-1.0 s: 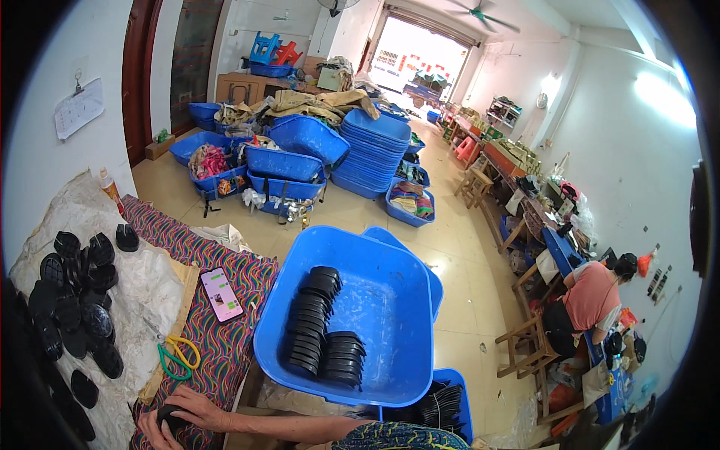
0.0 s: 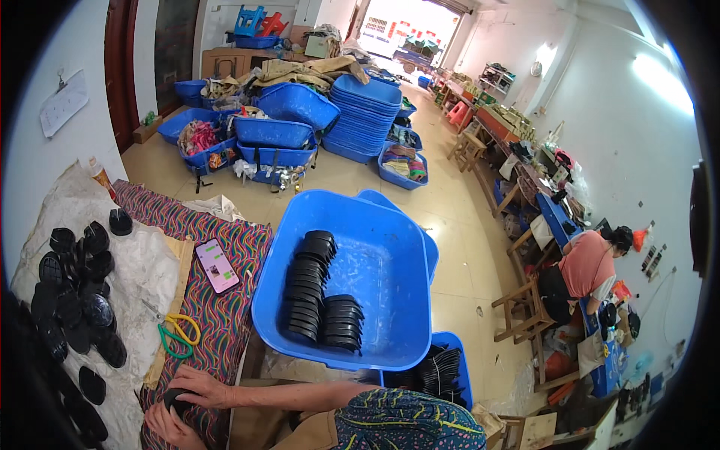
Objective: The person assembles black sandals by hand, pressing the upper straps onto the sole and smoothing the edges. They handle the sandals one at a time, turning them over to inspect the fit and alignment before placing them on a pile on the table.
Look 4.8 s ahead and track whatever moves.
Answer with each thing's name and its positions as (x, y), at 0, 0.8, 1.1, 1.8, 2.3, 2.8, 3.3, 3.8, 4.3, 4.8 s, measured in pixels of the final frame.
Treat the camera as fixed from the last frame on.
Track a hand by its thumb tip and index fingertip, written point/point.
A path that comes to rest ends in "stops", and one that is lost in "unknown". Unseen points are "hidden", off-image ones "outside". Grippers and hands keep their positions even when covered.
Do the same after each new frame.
black plastic sandal heel piece: (178, 402) (182, 402) (180, 400) (180, 400) (178, 401) (178, 398) (176, 406) (186, 392) (185, 386) (181, 403)
left hand: (167, 401)/(148, 388) (166, 394)/(150, 383) (166, 395)/(151, 385) (166, 402)/(154, 394) (167, 404)/(157, 398) (165, 397)/(156, 392) (169, 411)/(161, 407) (172, 392)/(166, 394) (172, 388)/(157, 385) (189, 417)/(165, 397)
right hand: (182, 397)/(175, 385) (185, 399)/(180, 388) (184, 399)/(180, 388) (181, 399)/(178, 386) (181, 400)/(176, 386) (178, 395)/(172, 381) (183, 401)/(174, 387) (187, 381)/(180, 372) (190, 366)/(182, 365) (192, 395)/(175, 390)

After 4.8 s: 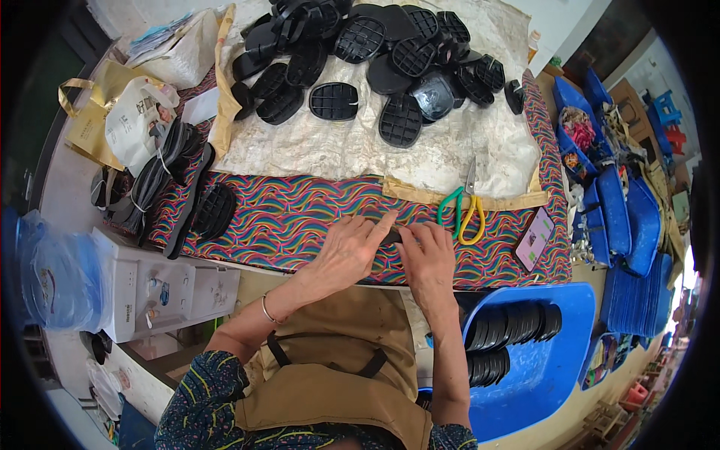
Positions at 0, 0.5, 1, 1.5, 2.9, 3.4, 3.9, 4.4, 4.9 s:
black plastic sandal heel piece: (387, 235) (386, 246) (385, 245) (387, 245) (431, 275) (423, 282) (425, 289) (412, 296) (403, 286)
left hand: (368, 244)/(391, 216) (380, 249)/(393, 233) (377, 251)/(389, 228) (377, 251)/(400, 234) (395, 265)/(404, 262) (401, 247)/(419, 248) (411, 258)/(422, 261) (417, 270)/(429, 267) (403, 270)/(435, 247)
right hand: (402, 247)/(404, 228) (402, 253)/(409, 243) (397, 257)/(408, 257) (396, 252)/(407, 257) (466, 294)/(449, 278) (462, 293)/(443, 278) (466, 289)/(443, 277) (452, 292)/(433, 280) (446, 288)/(426, 270)

